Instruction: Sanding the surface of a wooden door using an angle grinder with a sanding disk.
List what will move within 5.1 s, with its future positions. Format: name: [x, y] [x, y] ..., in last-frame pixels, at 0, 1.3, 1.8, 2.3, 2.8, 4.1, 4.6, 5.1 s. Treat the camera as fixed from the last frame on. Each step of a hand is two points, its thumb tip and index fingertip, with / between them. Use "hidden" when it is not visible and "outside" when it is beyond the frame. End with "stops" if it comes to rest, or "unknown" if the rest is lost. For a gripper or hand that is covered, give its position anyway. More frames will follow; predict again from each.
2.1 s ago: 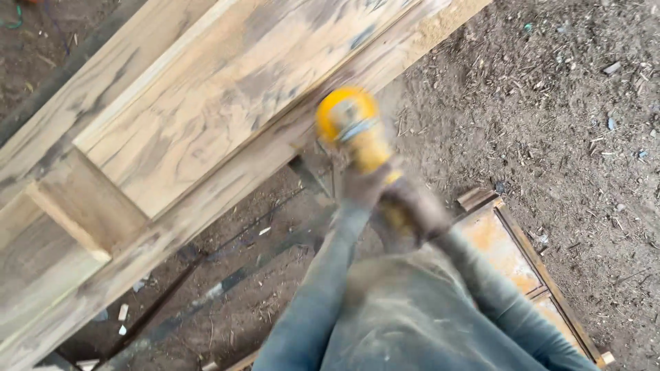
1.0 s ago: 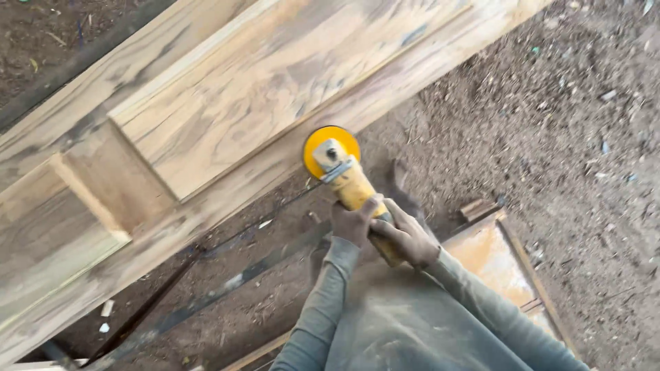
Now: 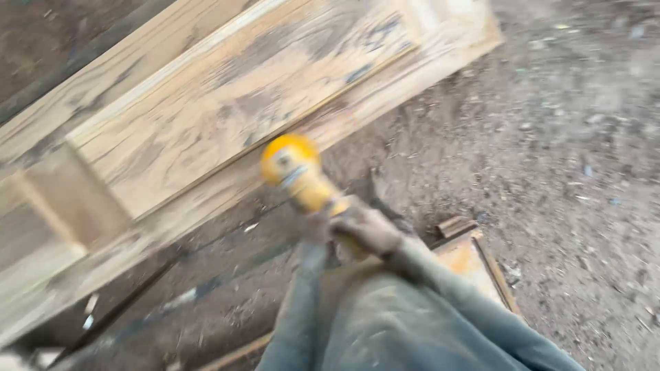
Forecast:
yellow angle grinder with sanding disk: [312, 193] [456, 154] [472, 151] [475, 120] [454, 138] [260, 226] [206, 260] [414, 190]
left hand: [328, 201]/[336, 210] [487, 164]/[475, 163] [503, 160]/[489, 161] [505, 129]/[497, 133] [481, 147]/[471, 148] [278, 222]/[285, 221] [224, 249]/[230, 247] [440, 204]/[436, 196]
right hand: [336, 223]/[335, 210] [481, 188]/[466, 173] [492, 182]/[477, 165] [492, 151]/[477, 143] [474, 167]/[458, 159] [278, 247]/[275, 239] [219, 283]/[226, 271] [437, 223]/[429, 217]

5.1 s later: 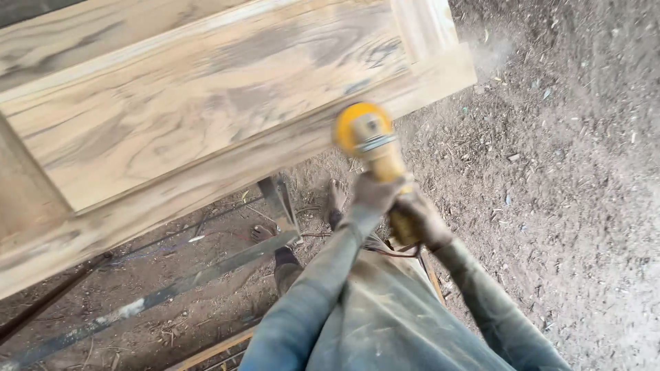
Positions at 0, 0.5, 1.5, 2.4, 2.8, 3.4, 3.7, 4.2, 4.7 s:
yellow angle grinder with sanding disk: [384, 167] [456, 145] [440, 142] [99, 256] [153, 217] [100, 216] [93, 228] [82, 229] [85, 233]
left hand: [407, 179]/[403, 174] [477, 164]/[469, 159] [457, 162]/[444, 163] [125, 252]/[134, 250] [170, 218]/[174, 208] [119, 218]/[131, 216] [110, 233]/[124, 227] [100, 236]/[116, 231] [107, 239]/[123, 233]
right hand: [401, 200]/[394, 195] [468, 175]/[449, 172] [450, 175]/[433, 166] [119, 280]/[122, 268] [165, 242]/[167, 228] [110, 243]/[116, 229] [98, 259]/[110, 241] [87, 260]/[97, 245] [77, 269]/[98, 248]

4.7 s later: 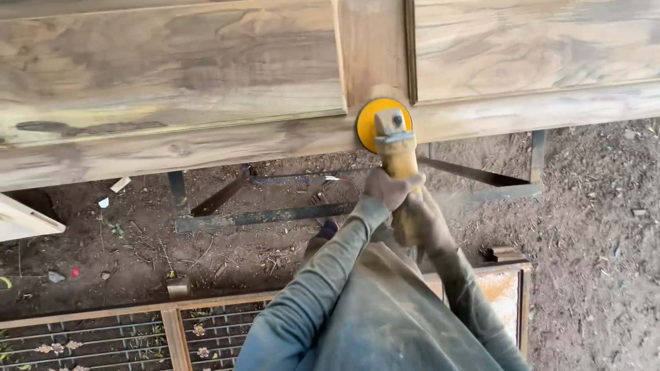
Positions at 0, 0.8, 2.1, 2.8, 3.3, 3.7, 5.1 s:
yellow angle grinder with sanding disk: [399, 165] [401, 150] [210, 179] [172, 156] [146, 160] [195, 132] [218, 98]
left hand: [419, 177]/[411, 176] [421, 156]/[414, 156] [230, 185]/[235, 181] [191, 175]/[193, 173] [158, 173]/[163, 166] [205, 149]/[211, 142] [232, 116]/[234, 118]
right hand: [414, 194]/[399, 181] [419, 177]/[407, 161] [213, 222]/[225, 195] [178, 197]/[189, 176] [145, 191]/[148, 183] [193, 163]/[196, 157] [227, 133]/[222, 132]

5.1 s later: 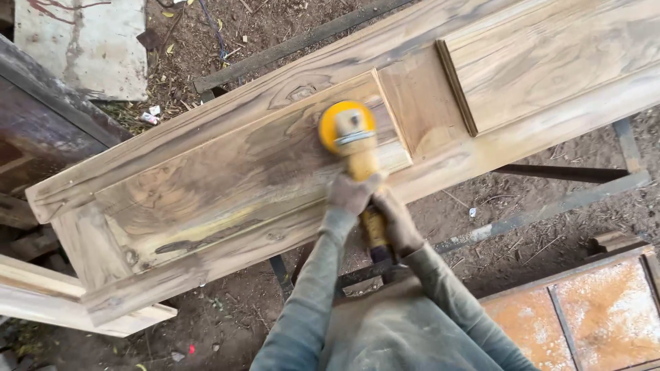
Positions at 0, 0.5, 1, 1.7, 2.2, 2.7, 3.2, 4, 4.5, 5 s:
yellow angle grinder with sanding disk: [361, 165] [365, 155] [378, 149] [178, 239] [180, 250] [336, 186] [447, 142] [211, 236] [176, 270] [297, 229]
left hand: [379, 176]/[374, 177] [385, 156]/[380, 159] [400, 153]/[384, 157] [191, 236]/[199, 232] [199, 244]/[207, 243] [355, 193]/[354, 189] [468, 144]/[443, 149] [233, 230]/[236, 226] [196, 261]/[202, 257] [319, 230]/[318, 222]
right hand: [382, 191]/[370, 192] [384, 175]/[378, 178] [398, 172]/[387, 173] [205, 248]/[210, 248] [197, 265]/[203, 263] [356, 216]/[352, 209] [469, 163]/[453, 168] [232, 252]/[240, 255] [190, 284]/[194, 284] [313, 254]/[310, 265]

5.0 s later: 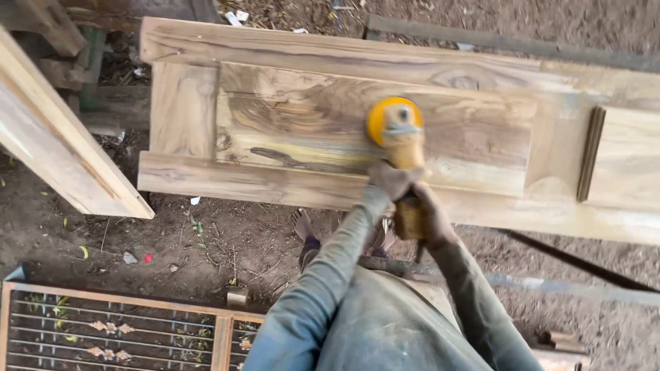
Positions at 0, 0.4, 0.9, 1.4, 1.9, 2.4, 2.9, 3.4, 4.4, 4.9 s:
yellow angle grinder with sanding disk: [404, 160] [443, 164] [277, 130] [336, 152] [502, 192] [449, 185] [272, 175] [298, 191] [492, 227] [235, 179]
left hand: [423, 171]/[416, 166] [460, 177]/[440, 173] [296, 132]/[296, 133] [356, 162]/[355, 165] [523, 211]/[513, 209] [470, 200]/[460, 198] [294, 181]/[294, 177] [318, 200]/[318, 201] [510, 249]/[487, 246] [254, 182]/[253, 179]
right hand: [416, 185]/[400, 195] [451, 186]/[429, 187] [296, 148]/[292, 157] [352, 177]/[345, 177] [512, 223]/[486, 231] [467, 210]/[444, 216] [295, 194]/[289, 200] [318, 215]/[311, 210] [504, 255]/[477, 252] [258, 197]/[253, 204]

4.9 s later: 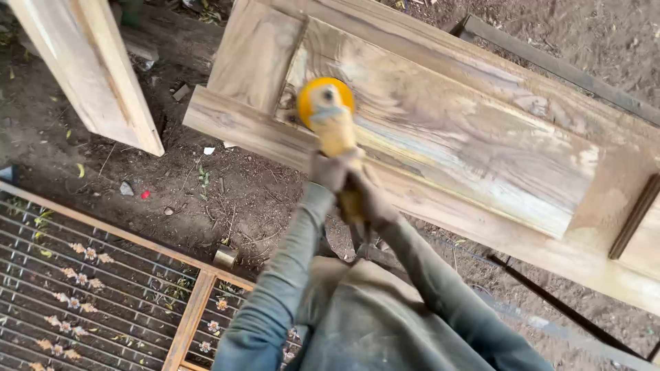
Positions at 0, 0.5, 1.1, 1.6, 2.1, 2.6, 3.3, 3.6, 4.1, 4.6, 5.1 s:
yellow angle grinder with sanding disk: [337, 141] [410, 161] [583, 253] [585, 262] [504, 227] [438, 209] [584, 288] [598, 293] [365, 174] [364, 190] [548, 276]
left hand: [357, 150]/[353, 146] [428, 177]/[424, 178] [601, 282]/[586, 274] [614, 293]/[589, 281] [528, 258]/[513, 247] [452, 232]/[446, 224] [614, 322]/[591, 307] [616, 329]/[579, 304] [383, 194]/[377, 188] [384, 207]/[381, 205] [570, 313]/[557, 300]
right hand: [357, 166]/[344, 171] [418, 199]/[408, 189] [581, 291]/[559, 277] [576, 296]/[557, 275] [501, 265]/[478, 244] [444, 247]/[439, 240] [585, 323]/[561, 305] [596, 327]/[571, 305] [380, 206]/[368, 201] [378, 222]/[367, 219] [545, 311]/[521, 299]

